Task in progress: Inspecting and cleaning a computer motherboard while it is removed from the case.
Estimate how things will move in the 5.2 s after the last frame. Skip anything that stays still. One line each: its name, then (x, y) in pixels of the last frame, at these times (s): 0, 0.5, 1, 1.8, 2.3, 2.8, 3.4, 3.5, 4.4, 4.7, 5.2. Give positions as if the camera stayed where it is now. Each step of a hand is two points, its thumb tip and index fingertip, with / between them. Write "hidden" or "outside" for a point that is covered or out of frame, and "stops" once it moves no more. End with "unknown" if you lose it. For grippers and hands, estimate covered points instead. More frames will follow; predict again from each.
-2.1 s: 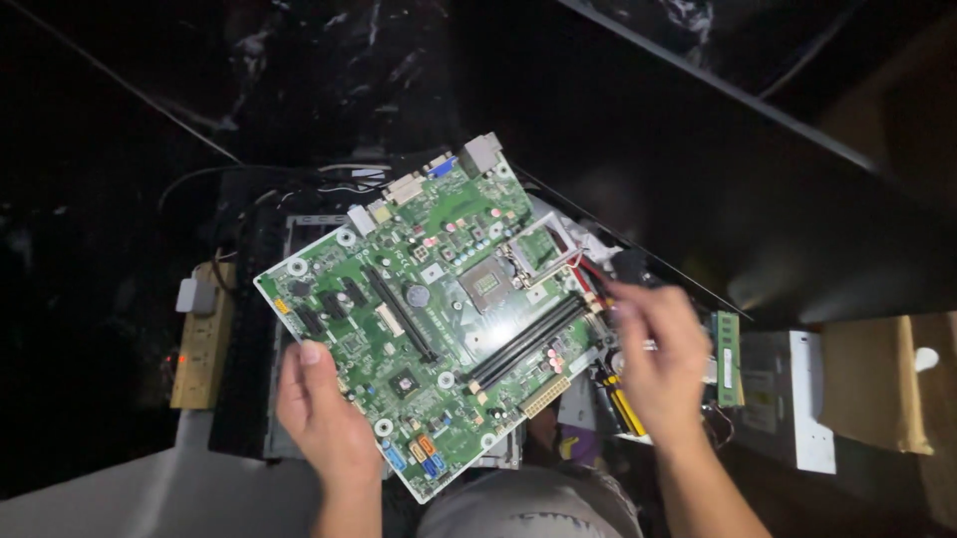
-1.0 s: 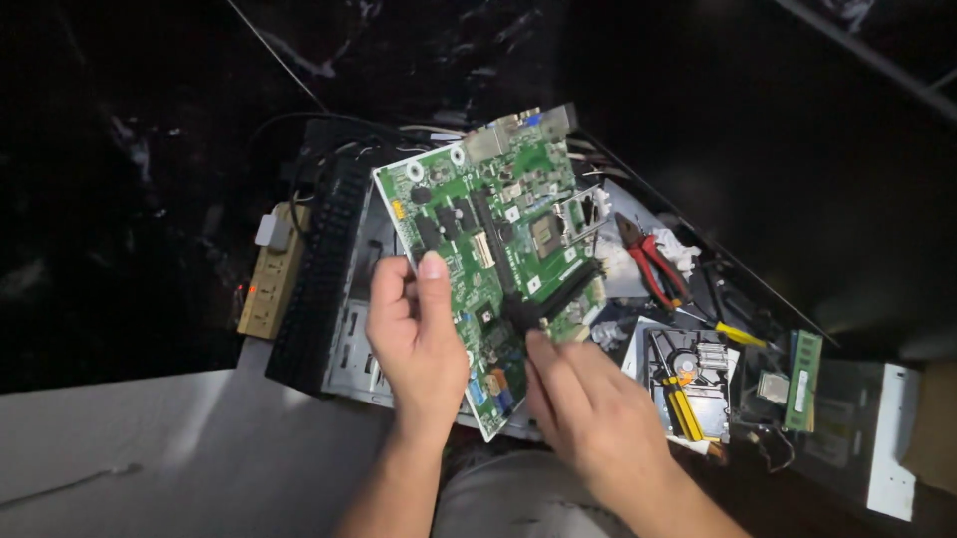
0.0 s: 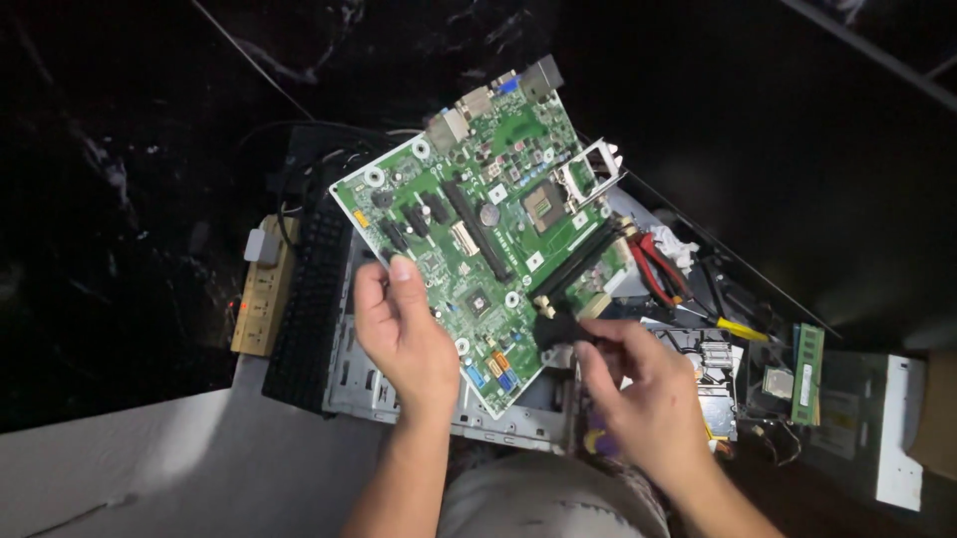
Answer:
green computer motherboard: (486, 247) (486, 229) (504, 248) (525, 304) (514, 304) (509, 289) (498, 295) (495, 300) (504, 290) (518, 283) (519, 271)
small black cleaning brush: (571, 332) (558, 350) (710, 290) (694, 294) (609, 369) (604, 390) (645, 343) (706, 306) (710, 341) (692, 367) (635, 343)
left hand: (399, 267)/(415, 272) (387, 260)/(410, 276) (368, 276)/(393, 270) (463, 337)/(428, 306) (456, 345)/(416, 315) (476, 362)/(408, 328) (468, 368)/(401, 333) (464, 369)/(399, 331) (444, 299)/(429, 257) (466, 278)/(460, 231) (465, 256)/(447, 214)
right hand: (566, 384)/(558, 365) (567, 387)/(564, 375) (729, 312)/(733, 299) (722, 314)/(719, 296) (635, 399)/(633, 390) (640, 387)/(644, 369) (658, 356)/(660, 342) (701, 334)/(703, 327) (728, 364)/(737, 344) (699, 392)/(712, 371) (633, 363)/(642, 342)

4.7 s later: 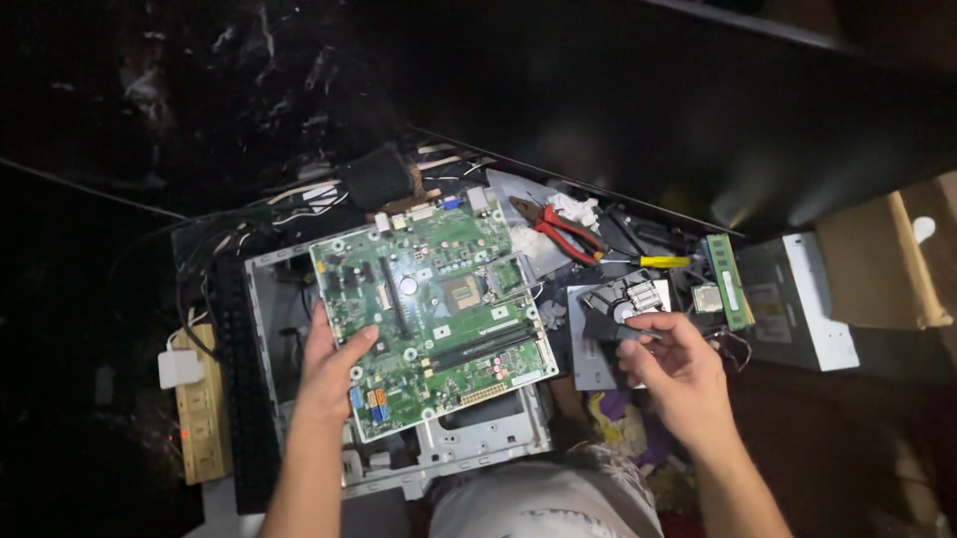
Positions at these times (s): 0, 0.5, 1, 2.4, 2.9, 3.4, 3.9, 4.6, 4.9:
green computer motherboard: (431, 314) (432, 298) (440, 299) (424, 304) (412, 294) (417, 302) stops
small black cleaning brush: (613, 329) (554, 328) (535, 320) (555, 371) (525, 335) (532, 325) (526, 271) (451, 269) (453, 258)
left hand: (375, 331)/(353, 287) (371, 307)/(339, 273) (505, 381)/(494, 335) (520, 340)/(492, 314) (488, 338)/(465, 302) (467, 366)/(461, 335) (476, 353)/(468, 317) (476, 363)/(486, 316) (476, 347)/(458, 306)
right hand: (627, 350)/(632, 325) (559, 348)/(560, 325) (547, 333)/(550, 314) (565, 387)/(563, 371) (543, 360)/(532, 335) (550, 338)/(529, 300) (537, 275)/(543, 259) (463, 280)/(460, 265) (465, 265)/(466, 253)

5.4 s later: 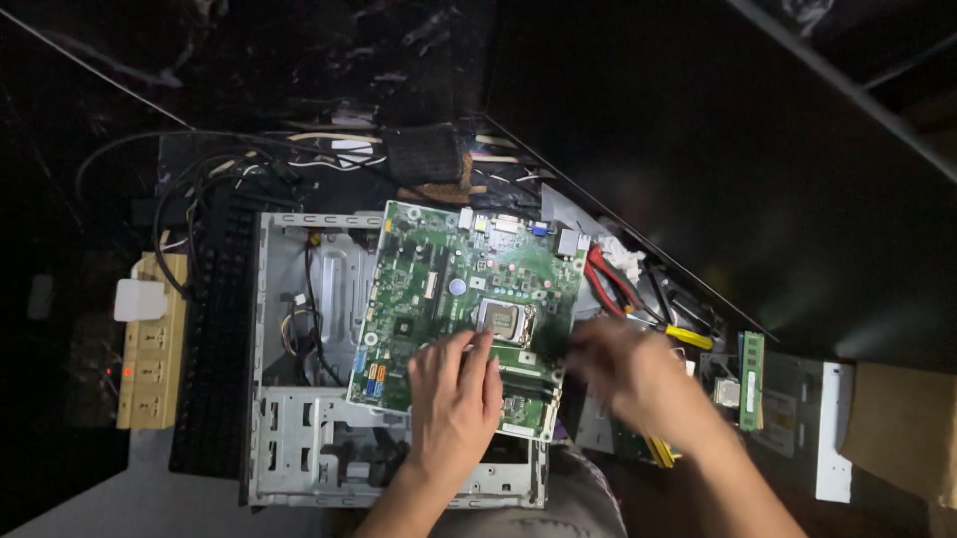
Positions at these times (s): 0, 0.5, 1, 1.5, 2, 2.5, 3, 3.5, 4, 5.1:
green computer motherboard: (470, 318) (472, 315) (476, 318) (476, 315) (470, 313) (464, 313) (469, 314) (471, 307) (528, 360) (604, 536)
small black cleaning brush: (559, 347) (579, 345) (593, 266) (574, 259) (553, 209) (492, 211) (594, 222) (653, 311) (822, 278) (773, 475)
left hand: (496, 363)/(486, 328) (497, 358)/(489, 325) (499, 361)/(489, 325) (501, 360)/(490, 319) (500, 362)/(490, 317) (498, 359)/(491, 322) (362, 279)/(344, 260) (397, 276)/(404, 256) (388, 471)/(371, 446) outside
right hand: (578, 369)/(575, 345) (599, 370)/(591, 350) (603, 291)/(606, 270) (595, 276)/(590, 256) (555, 217)/(572, 195) (490, 213)/(506, 197) (599, 230)/(617, 210) (667, 334)/(672, 310) (852, 318)/(871, 276) (710, 532)/(726, 489)

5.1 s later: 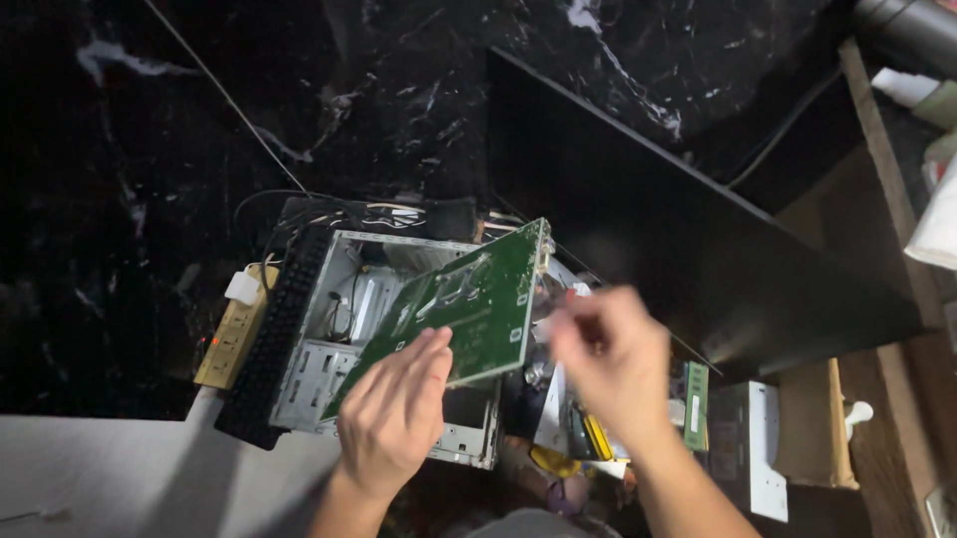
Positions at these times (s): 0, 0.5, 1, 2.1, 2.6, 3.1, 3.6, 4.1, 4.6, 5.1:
green computer motherboard: (456, 321) (456, 296) (433, 320) (448, 344) (453, 320) (454, 320) (450, 323) (446, 326) (460, 310) (457, 323)
small black cleaning brush: (568, 317) (536, 305) (522, 353) (520, 309) (493, 316) (466, 301) (520, 334) (484, 345) (540, 379) hidden
left hand: (434, 363)/(442, 347) (432, 326)/(433, 313) (439, 373)/(441, 355) (456, 412)/(454, 400) (468, 385)/(469, 369) (467, 387)/(475, 371) (458, 371)/(462, 361) (431, 370)/(388, 316) (439, 333)/(397, 289) (432, 329)/(432, 316)
right hand: (532, 353)/(543, 328) (508, 322)/(525, 302) (557, 318)/(547, 310) (529, 304)/(530, 293) (509, 345)/(493, 328) (473, 310)/(466, 292) (523, 347)/(509, 330) (514, 355)/(506, 320) (552, 397)/(546, 368) (537, 444)/(544, 434)

